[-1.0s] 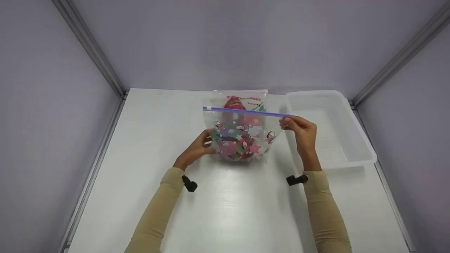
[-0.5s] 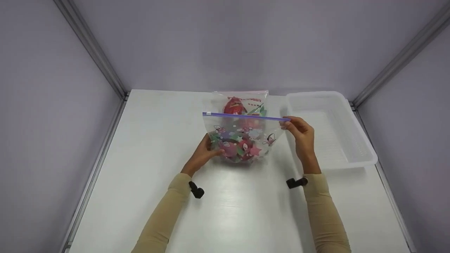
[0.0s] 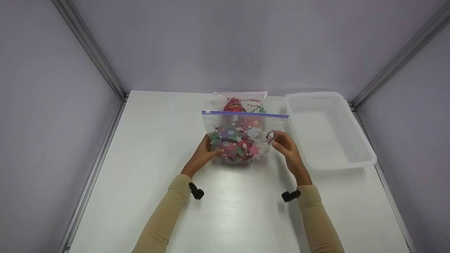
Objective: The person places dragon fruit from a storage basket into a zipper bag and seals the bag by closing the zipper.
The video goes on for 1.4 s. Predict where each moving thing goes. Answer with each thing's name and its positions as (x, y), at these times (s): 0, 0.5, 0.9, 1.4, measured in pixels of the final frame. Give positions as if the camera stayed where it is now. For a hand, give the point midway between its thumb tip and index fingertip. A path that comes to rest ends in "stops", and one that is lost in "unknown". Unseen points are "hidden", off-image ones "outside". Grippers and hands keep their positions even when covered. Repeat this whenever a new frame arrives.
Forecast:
right hand: (273, 137) (262, 145) (257, 149) (255, 149)

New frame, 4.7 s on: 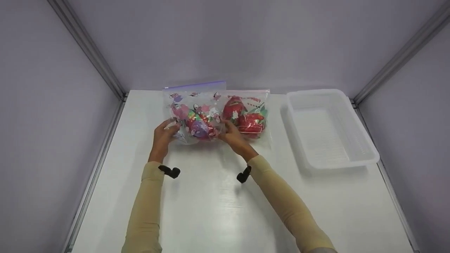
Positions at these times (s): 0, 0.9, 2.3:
patterned zipper bag with blue seal containing dragon fruit: (196, 116) (190, 124) (190, 125)
left hand: (178, 121) (173, 126) (169, 127)

